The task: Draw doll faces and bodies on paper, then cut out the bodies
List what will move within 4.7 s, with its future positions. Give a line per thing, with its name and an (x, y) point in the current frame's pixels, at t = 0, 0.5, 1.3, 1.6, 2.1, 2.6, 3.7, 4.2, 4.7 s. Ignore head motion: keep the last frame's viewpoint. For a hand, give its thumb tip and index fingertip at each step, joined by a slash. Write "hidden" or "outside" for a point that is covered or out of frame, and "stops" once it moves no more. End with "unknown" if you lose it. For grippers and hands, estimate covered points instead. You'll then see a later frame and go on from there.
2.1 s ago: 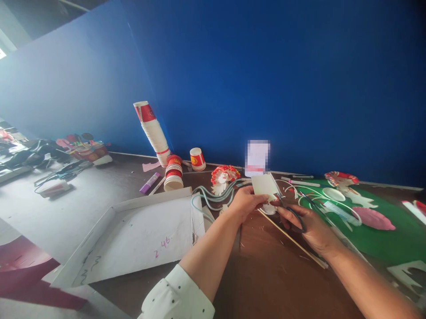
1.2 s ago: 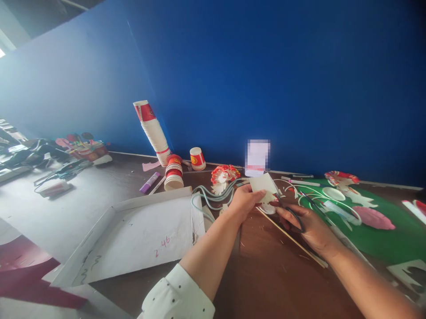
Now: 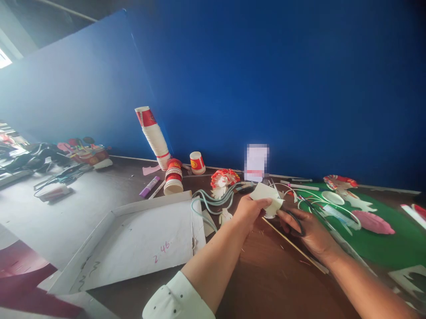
white paper cup cutout: (267, 197) (268, 199) (272, 201) (274, 200) (277, 200) (278, 200) (272, 197) (268, 195) (267, 194)
black-handled scissors: (285, 210) (286, 210) (288, 212) (291, 213) (296, 215) (296, 216) (290, 211) (286, 208) (286, 207)
left hand: (274, 199)/(271, 196) (275, 201)/(271, 201) (279, 203)/(276, 204) (281, 202)/(280, 205) (286, 201)/(282, 200) (288, 201)/(282, 201) (281, 198)/(275, 199) (273, 195)/(270, 196) (273, 194)/(270, 196)
right hand: (276, 212)/(284, 227) (276, 212)/(285, 228) (278, 215)/(282, 225) (280, 214)/(282, 224) (281, 215)/(283, 223) (282, 216)/(280, 218) (281, 215)/(290, 226) stops

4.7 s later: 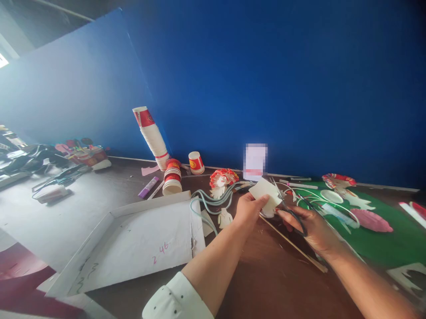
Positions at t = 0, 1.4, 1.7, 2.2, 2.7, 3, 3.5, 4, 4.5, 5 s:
white paper cup cutout: (266, 193) (264, 190) (264, 189) (263, 189) (258, 191) (256, 192) (259, 192) stops
black-handled scissors: (284, 206) (283, 205) (283, 205) (282, 205) (278, 209) stops
right hand: (278, 211)/(285, 225) (278, 211)/(273, 211) (278, 211)/(271, 209) (277, 211)/(270, 208) (271, 215)/(265, 211) stops

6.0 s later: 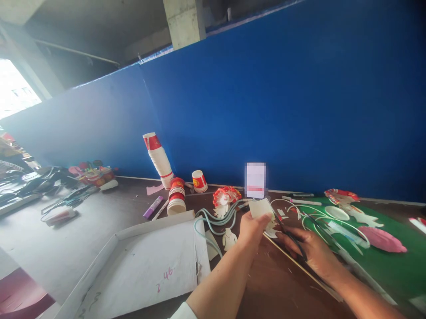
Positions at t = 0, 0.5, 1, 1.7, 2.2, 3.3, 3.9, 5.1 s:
black-handled scissors: (282, 228) (285, 229) (284, 229) (285, 228) (285, 228) (287, 229) (288, 229) (290, 232)

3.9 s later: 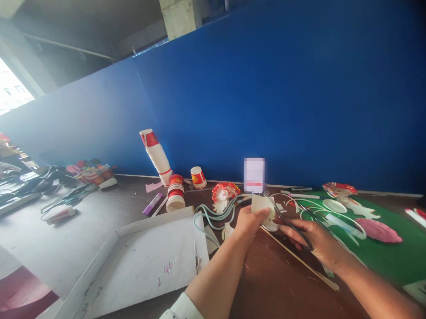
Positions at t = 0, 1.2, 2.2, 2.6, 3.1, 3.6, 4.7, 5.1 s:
right hand: (279, 226)/(272, 225) (278, 231)/(273, 230) (281, 230)/(274, 231) (280, 233)/(275, 234) (279, 231)/(272, 231) (279, 230)/(276, 234) (277, 231)/(273, 231) (274, 229)/(269, 229)

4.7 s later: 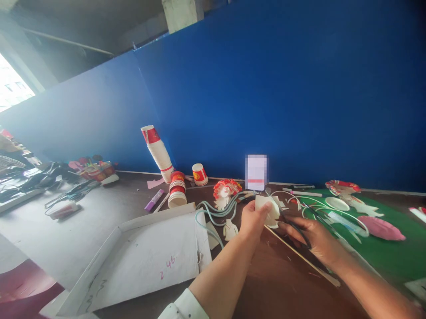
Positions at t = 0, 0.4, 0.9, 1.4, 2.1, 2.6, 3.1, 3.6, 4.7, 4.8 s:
white paper cup cutout: (268, 209) (269, 209) (267, 209) (270, 210) (272, 210) (271, 209) (276, 211) (276, 213) (279, 215) (280, 214)
black-handled scissors: (288, 222) (286, 221) (288, 223) (287, 221) (288, 221) (287, 212) (294, 210) (301, 207) stops
left hand: (273, 202)/(270, 204) (271, 202)/(269, 204) (273, 201)/(270, 205) (274, 202)/(273, 207) (276, 202)/(273, 206) (277, 203)/(272, 205) (281, 209)/(277, 207) (283, 213)/(278, 209) (286, 221)/(281, 214) (286, 220)/(281, 214)

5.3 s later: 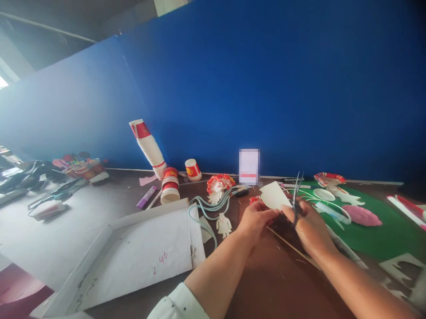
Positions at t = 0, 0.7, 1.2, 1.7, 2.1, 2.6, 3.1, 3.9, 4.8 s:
white paper cup cutout: (274, 197) (251, 190) (254, 189) (256, 189) stops
black-handled scissors: (295, 199) (275, 207) stops
left hand: (283, 208)/(275, 206) (260, 193)/(254, 197) (262, 193)/(257, 194) (265, 194)/(260, 194) (265, 194)/(261, 196) (265, 194)/(261, 195) (269, 195)/(264, 194) (269, 194)/(264, 193) (266, 193)/(262, 200)
right hand: (280, 206)/(281, 195) (265, 212)/(262, 209) (265, 216)/(259, 211) stops

